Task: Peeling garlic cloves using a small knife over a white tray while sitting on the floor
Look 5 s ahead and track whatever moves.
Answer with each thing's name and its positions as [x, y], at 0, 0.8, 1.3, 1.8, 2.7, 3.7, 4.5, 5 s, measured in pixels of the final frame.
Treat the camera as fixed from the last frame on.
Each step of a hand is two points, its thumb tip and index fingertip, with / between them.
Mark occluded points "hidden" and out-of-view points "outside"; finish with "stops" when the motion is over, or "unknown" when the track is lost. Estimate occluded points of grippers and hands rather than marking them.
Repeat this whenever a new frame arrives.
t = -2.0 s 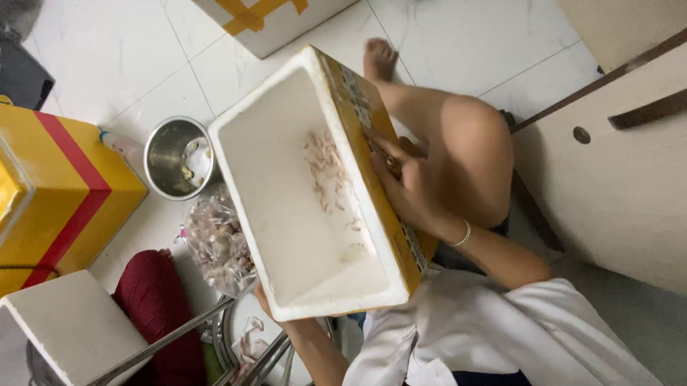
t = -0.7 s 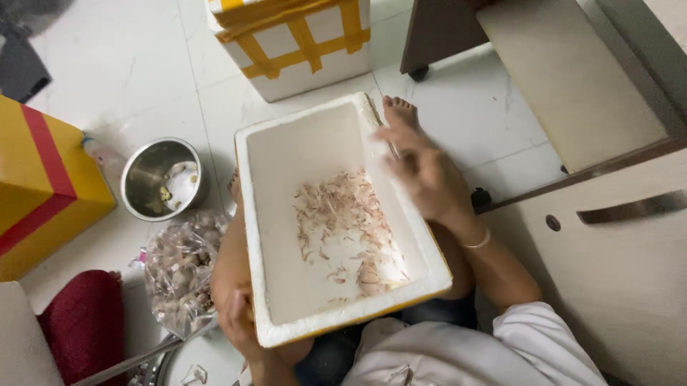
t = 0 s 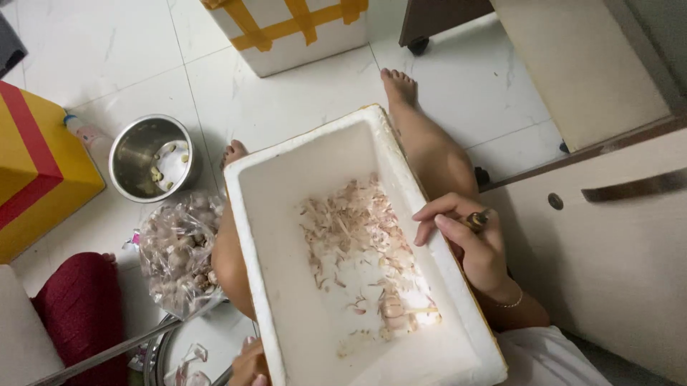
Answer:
small knife: [476, 221] [333, 155] [323, 159] [319, 169] [319, 169] [340, 177] [356, 195] [361, 176]
garlic clove: hidden [275, 130] [284, 161] [289, 168] [295, 181] [297, 189] [291, 173] [295, 172]
right hand: [438, 218]/[418, 216] [315, 164]/[306, 157] [315, 165]/[294, 140] [322, 176]/[288, 156] [329, 172]/[296, 160] [350, 182]/[318, 168] [348, 226]/[312, 181] [335, 190]/[316, 161]

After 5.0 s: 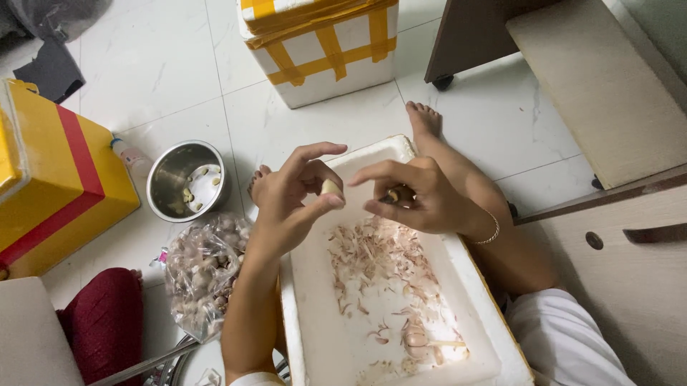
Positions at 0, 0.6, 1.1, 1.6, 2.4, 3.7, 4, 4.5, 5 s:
small knife: [393, 196] [385, 205] [384, 203] [399, 197] [405, 189] [394, 192] [395, 191] [398, 187] [400, 183]
garlic clove: [332, 190] [352, 209] [353, 208] [359, 200] [356, 189] [360, 191] stops
left hand: [347, 200]/[339, 146] [366, 234]/[358, 156] [370, 235]/[359, 155] [368, 226]/[355, 155] [360, 202]/[352, 177] [366, 203]/[359, 180] [369, 201]/[364, 179] [366, 203]/[360, 177] [368, 202]/[363, 182]
right hand: [367, 209]/[351, 181] [359, 224]/[340, 193] [361, 223]/[346, 192] [361, 215]/[354, 185] [373, 183]/[367, 178] [373, 188]/[378, 186] [377, 184]/[380, 183] [377, 179]/[375, 179] [376, 175]/[376, 173]

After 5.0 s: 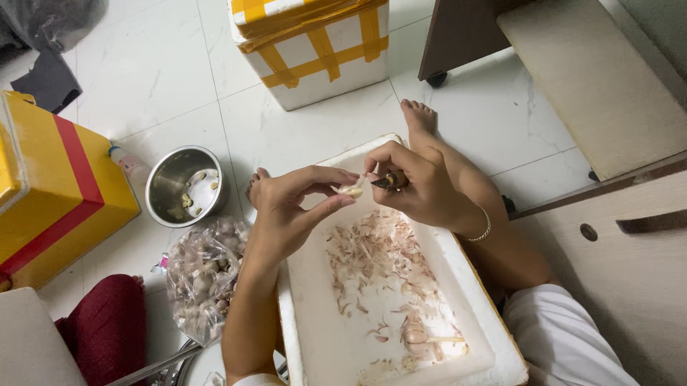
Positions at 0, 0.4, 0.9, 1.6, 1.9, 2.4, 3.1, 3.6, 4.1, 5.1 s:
small knife: [390, 181] [389, 180] [393, 176] [398, 214] [411, 191] [453, 177] [454, 154] [463, 152] [457, 132] [432, 171]
garlic clove: [350, 191] [351, 193] [350, 193] [330, 178] [336, 191] [401, 177] [417, 157] [414, 157] [405, 145] [403, 153]
left hand: [357, 201]/[352, 182] [357, 204]/[349, 183] [352, 203]/[346, 175] [341, 188]/[334, 170] [340, 206]/[333, 179] [406, 197]/[401, 165] [424, 171]/[423, 145] [423, 170]/[423, 149] [412, 161]/[403, 128] [413, 174]/[403, 137]
right hand: [366, 174]/[365, 172] [367, 171]/[366, 169] [370, 167]/[369, 164] [367, 211]/[362, 211] [379, 186]/[370, 190] [427, 180]/[415, 166] [435, 162]/[426, 150] [433, 158]/[429, 150] [459, 141]/[431, 137] [439, 180]/[424, 153]

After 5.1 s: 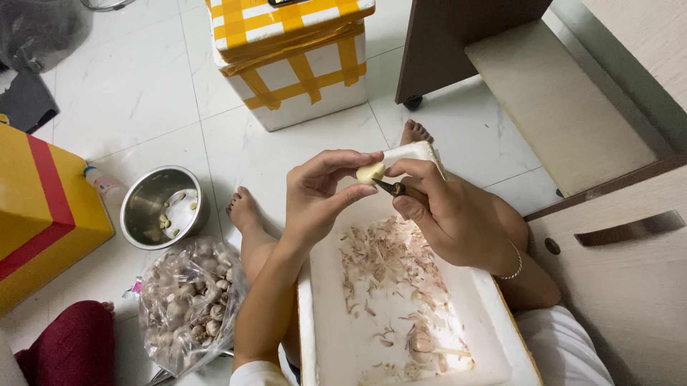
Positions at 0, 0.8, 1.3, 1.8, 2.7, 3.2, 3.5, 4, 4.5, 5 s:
left hand: [380, 193]/[370, 158] [380, 203]/[368, 165] [382, 205]/[369, 168] [385, 210]/[372, 173] [384, 205]/[366, 171] [383, 199]/[366, 168] [385, 200]/[367, 168] [385, 201]/[368, 169] stops
right hand: [404, 198]/[389, 173] [403, 208]/[390, 172] [406, 208]/[395, 187] [404, 207]/[399, 185] [404, 200]/[392, 176] [400, 193]/[386, 182] [401, 194]/[394, 192] [401, 190]/[388, 188] stops

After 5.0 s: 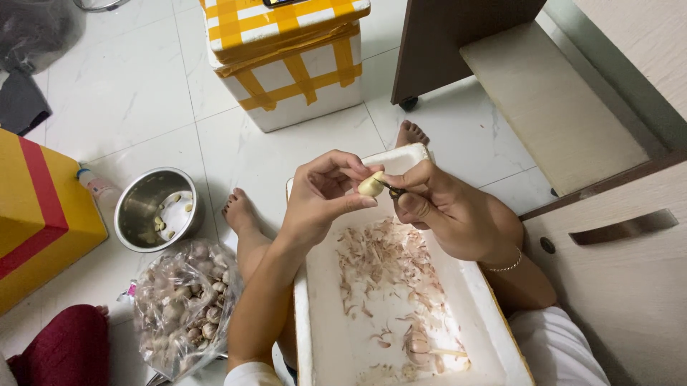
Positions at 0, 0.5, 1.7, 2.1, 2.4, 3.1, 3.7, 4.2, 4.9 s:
left hand: [383, 208]/[367, 175] [379, 206]/[365, 170] [376, 201]/[372, 168] [375, 199]/[369, 165] [373, 198]/[368, 165] [375, 193]/[368, 160] [376, 194]/[372, 160] [373, 192]/[369, 159] [378, 207]/[376, 181]
right hand: [408, 195]/[384, 185] [399, 203]/[382, 182] [410, 191]/[398, 187] [408, 186]/[393, 187] [409, 187]/[393, 188] [399, 182]/[393, 200] [402, 179]/[388, 209] [398, 179]/[392, 199] [401, 203]/[394, 209]

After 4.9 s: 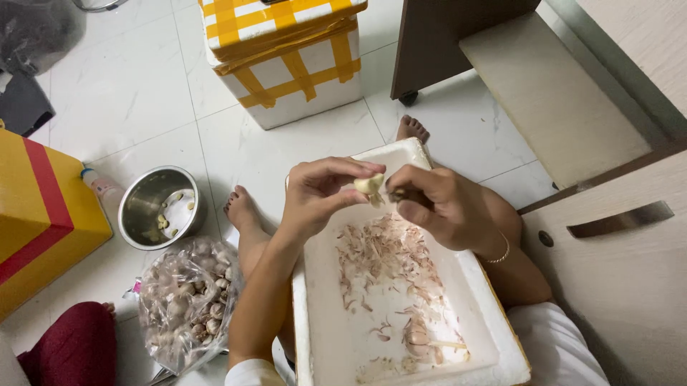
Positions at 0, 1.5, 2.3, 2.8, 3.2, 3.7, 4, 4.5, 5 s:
small knife: [398, 195] [391, 193] [415, 184] [422, 175] [430, 191] [426, 191] [455, 169] [394, 188] [391, 187]
garlic clove: [368, 183] [361, 182] [384, 183] [384, 182] [385, 190] [382, 189] [382, 191] [357, 172] [360, 175]
left hand: [375, 201]/[372, 175] [363, 194]/[366, 171] [387, 199]/[385, 179] [385, 191]/[387, 171] [370, 185]/[382, 156] [382, 199]/[387, 160] [382, 207]/[387, 162] [360, 184]/[360, 152] [366, 188]/[360, 162]
right hand: [397, 197]/[392, 203] [398, 202]/[394, 185] [394, 200]/[394, 171] [382, 193]/[392, 168] [384, 201]/[393, 155] [382, 200]/[389, 163] [424, 183]/[429, 129] [401, 195]/[383, 155] [403, 193]/[378, 167]

